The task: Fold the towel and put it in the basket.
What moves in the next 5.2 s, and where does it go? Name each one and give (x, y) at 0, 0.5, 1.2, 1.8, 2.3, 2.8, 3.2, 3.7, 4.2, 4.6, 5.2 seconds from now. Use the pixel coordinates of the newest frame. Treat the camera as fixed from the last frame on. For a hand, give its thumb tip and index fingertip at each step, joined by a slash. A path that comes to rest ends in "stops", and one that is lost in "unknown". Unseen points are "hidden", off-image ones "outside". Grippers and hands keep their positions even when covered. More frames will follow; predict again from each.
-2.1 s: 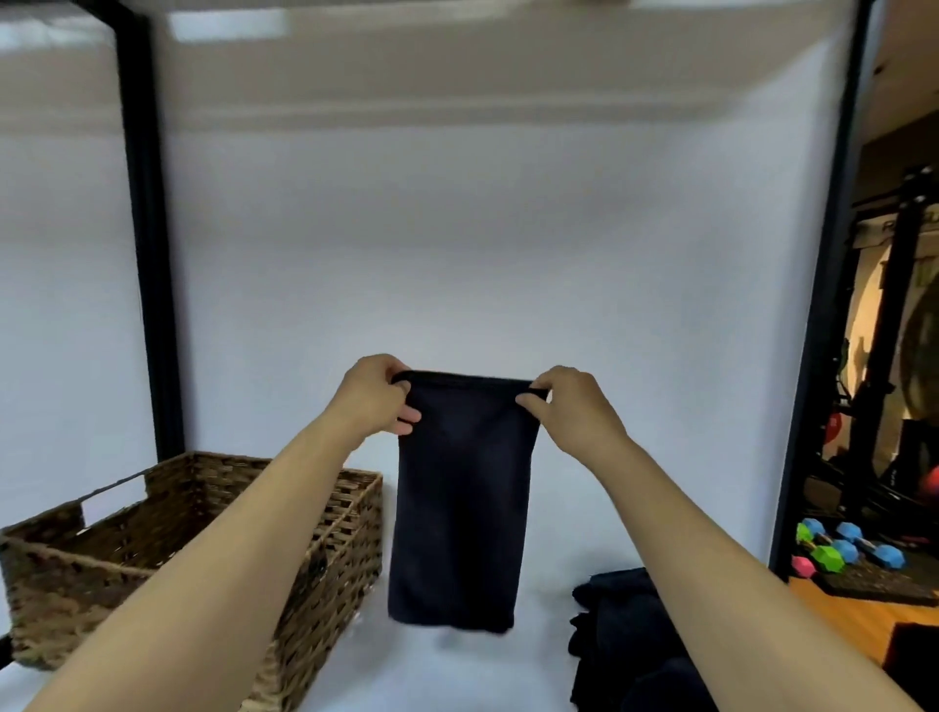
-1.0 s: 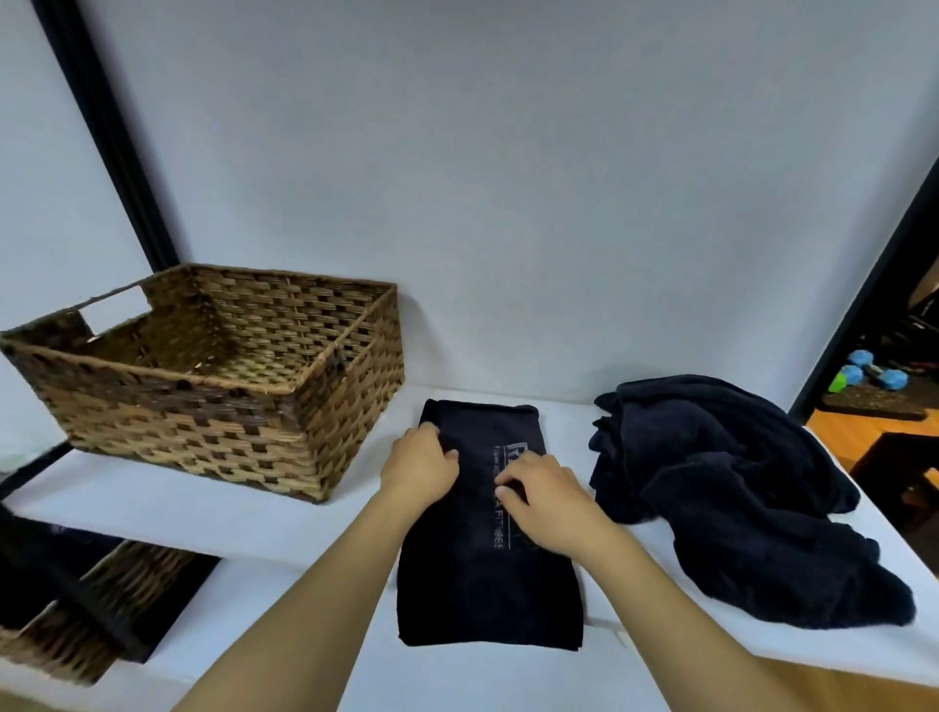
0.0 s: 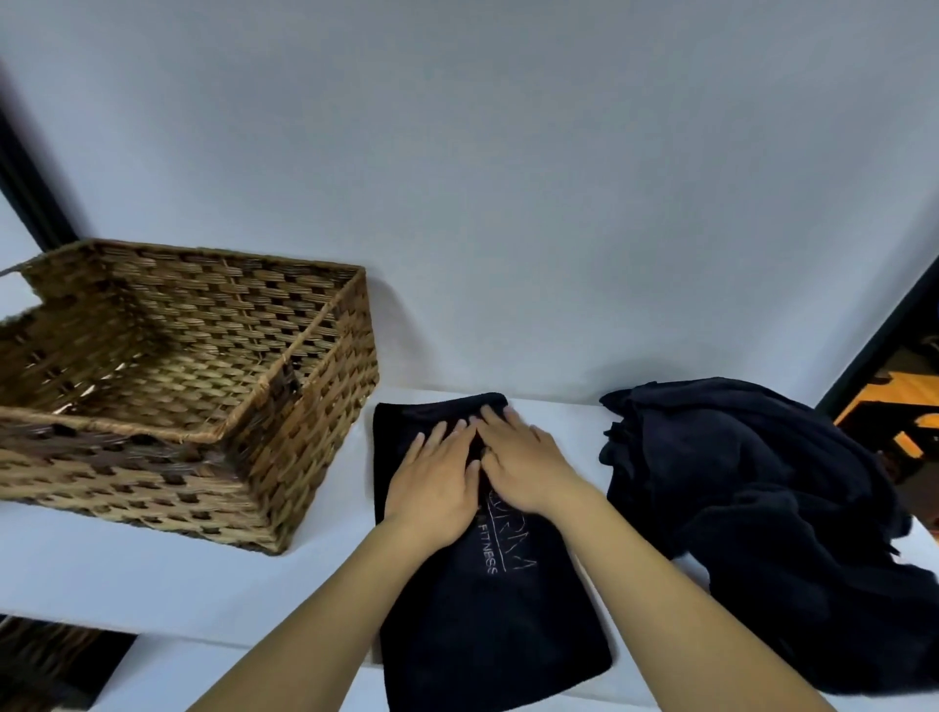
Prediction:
dark navy towel with logo: (487, 555) (475, 549) (456, 542) (463, 564) (464, 545) (447, 549) (460, 542) (458, 514) (458, 504) (464, 531) (463, 515)
left hand: (479, 459)/(471, 420) (500, 498)/(462, 414) (457, 546)/(468, 488) (366, 696)/(391, 646) (399, 590)/(367, 614) (465, 671)/(497, 622) (414, 649)/(415, 600) (419, 533)/(420, 521) (430, 593)/(443, 544) (438, 584)/(423, 584) (457, 565)/(439, 545)
right hand: (487, 446)/(479, 408) (494, 414)/(506, 393) (468, 537)/(465, 478) (541, 704)/(526, 623) (538, 604)/(572, 641) (499, 619)/(489, 580) (531, 651)/(525, 586) (521, 541)/(547, 557) (466, 580)/(458, 516) (514, 566)/(525, 568) (500, 577)/(530, 554)

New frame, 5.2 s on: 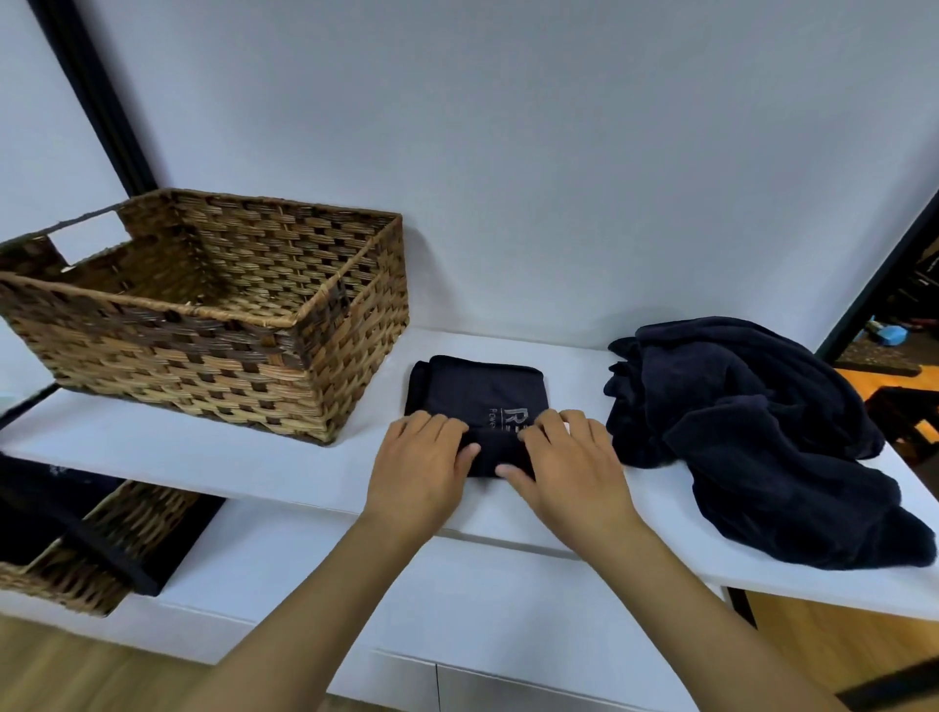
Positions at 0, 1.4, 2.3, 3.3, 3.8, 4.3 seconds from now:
dark navy towel with logo: (481, 420) (471, 404) (488, 394) (483, 213) (276, 173) (228, 262)
left hand: (475, 455)/(460, 443) (484, 425)/(468, 407) (490, 347)/(482, 363) (488, 261)/(452, 244) (220, 198)/(246, 139) (197, 278)/(215, 252)
right hand: (511, 473)/(537, 456) (492, 400)/(509, 410) (511, 356)/(523, 389) (459, 288)/(472, 213) (285, 199)/(264, 167) (246, 277)/(271, 263)

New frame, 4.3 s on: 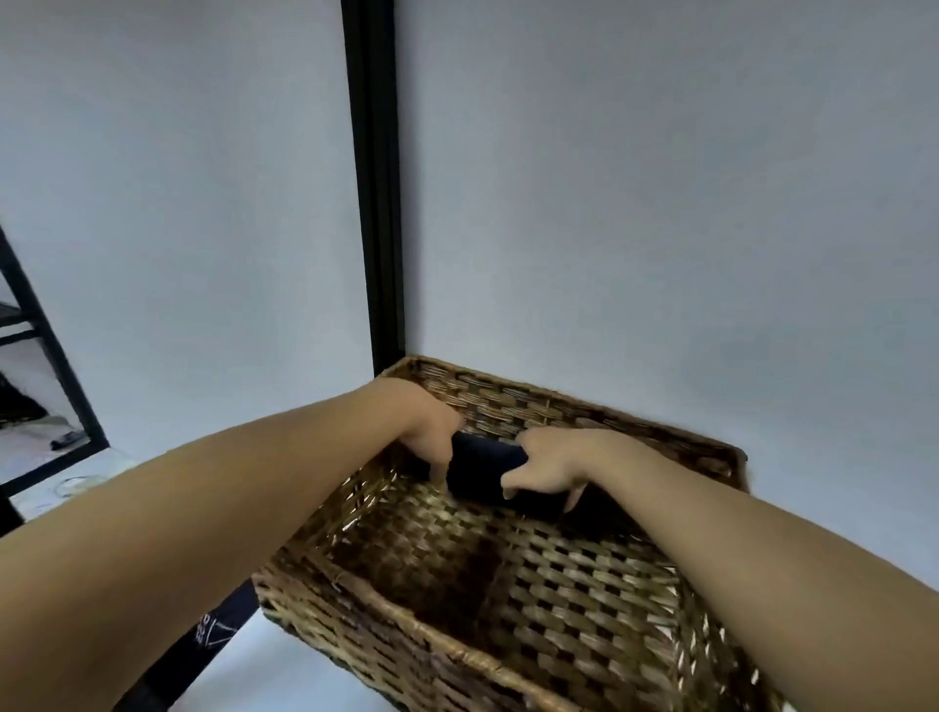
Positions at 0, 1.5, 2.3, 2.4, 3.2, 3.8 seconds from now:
dark navy towel with logo: (484, 470) (462, 477) (506, 510) stops
left hand: (442, 483)/(451, 434) (441, 480)/(439, 453) (632, 419)/(635, 312) (712, 441)/(711, 328) outside outside
right hand: (502, 492)/(517, 460) (487, 508)/(486, 462) (667, 439)/(681, 342) (759, 465)/(770, 369) outside outside

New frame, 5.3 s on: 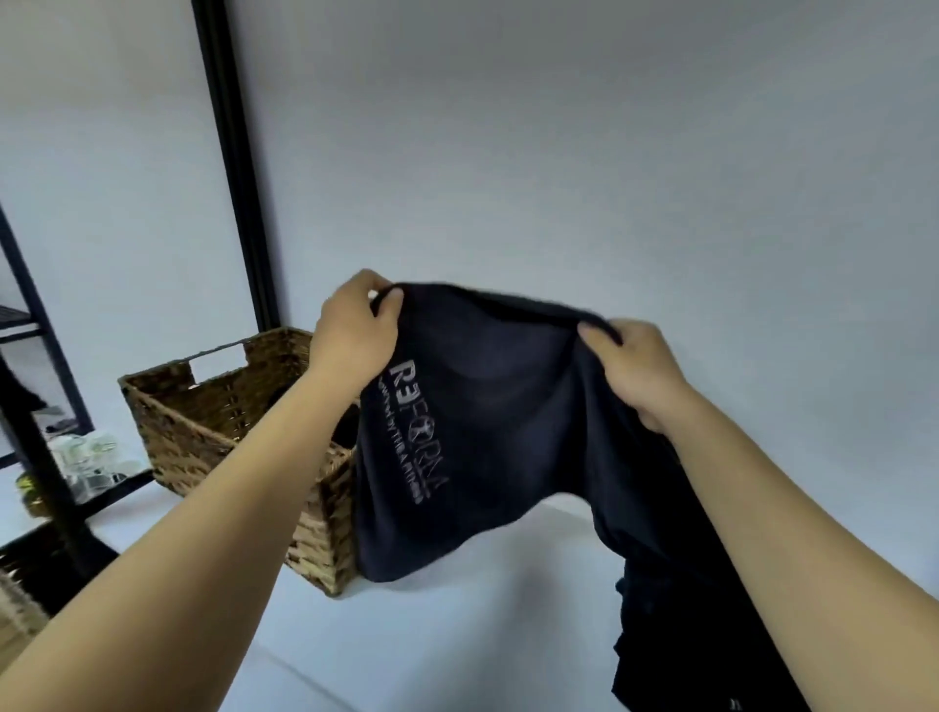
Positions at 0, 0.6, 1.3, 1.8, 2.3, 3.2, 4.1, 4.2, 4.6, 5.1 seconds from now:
dark navy towel with logo: (506, 411) (452, 344) (318, 642) (530, 656) (510, 659) outside hidden hidden outside outside
left hand: (392, 276)/(391, 286) (288, 169)/(297, 189) (180, 364)/(184, 383) (511, 604)/(498, 587) (487, 605)/(440, 599) outside unknown
right hand: (585, 310)/(581, 341) (506, 181)/(507, 233) (429, 408)/(423, 431) (572, 533)/(588, 538) (523, 571)/(546, 561) outside outside outside outside outside

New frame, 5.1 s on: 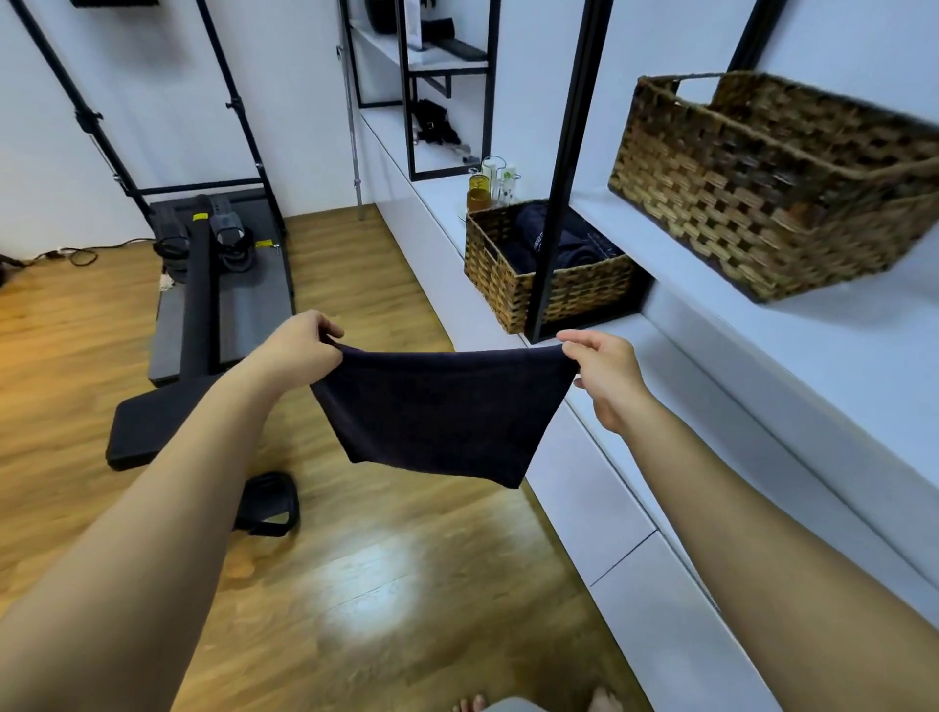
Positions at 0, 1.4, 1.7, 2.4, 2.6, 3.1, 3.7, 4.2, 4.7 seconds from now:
dark navy towel with logo: (443, 411) (892, 290) (935, 346) (881, 360) (872, 360) (875, 350) (921, 341) (926, 324) (915, 323)
left hand: (327, 355)/(340, 337) (804, 69)/(816, 73) outside (826, 501)/(874, 449) (835, 452)/(900, 437) (869, 392)/(898, 400) (938, 357)/outside (920, 326)/(909, 358) (905, 297)/(903, 305)
right hand: (572, 347)/(558, 334) outside outside outside outside (922, 506)/outside outside/(937, 427) outside (909, 348)/(920, 357)

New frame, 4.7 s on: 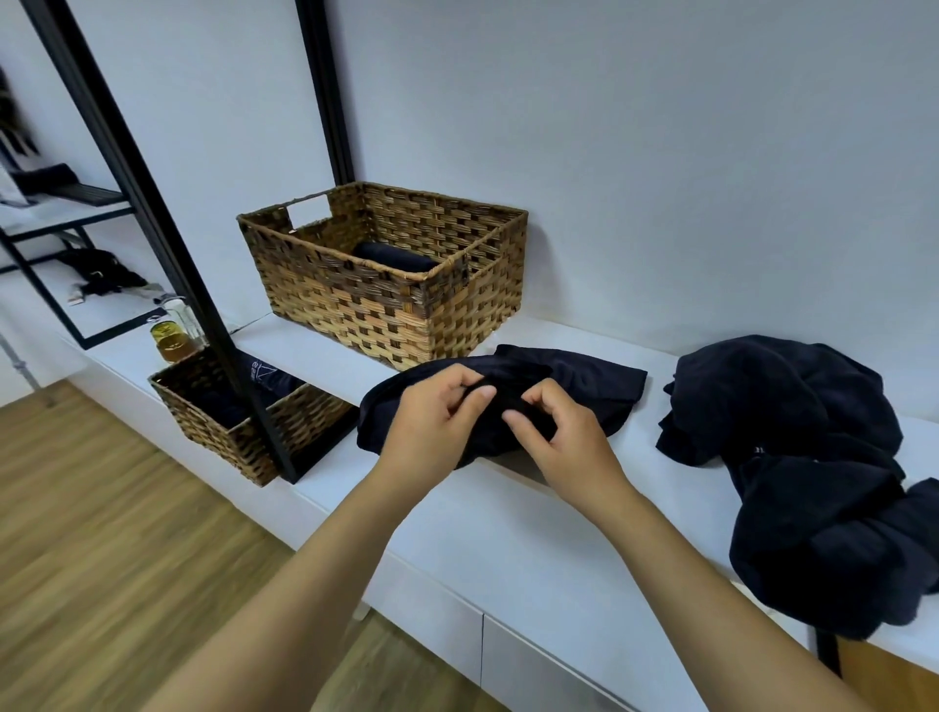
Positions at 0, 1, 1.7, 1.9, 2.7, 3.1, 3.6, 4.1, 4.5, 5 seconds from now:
dark navy towel with logo: (502, 396) outside outside outside outside (297, 384) (566, 370) (612, 394) (602, 411) (544, 382)
left hand: (481, 382)/(485, 388) outside outside outside outside outside (362, 190)/(366, 204) (542, 263)/(535, 280) (574, 277)/(583, 286) (540, 252)/(545, 246)
right hand: (511, 415)/(522, 418) outside/(17, 555) (101, 632)/(103, 649) (135, 600)/(124, 613) (266, 436)/(313, 441) (516, 260)/(527, 260) (762, 187)/(764, 195) (670, 271)/(679, 284) (580, 271)/(590, 292) (560, 252)/(555, 241)

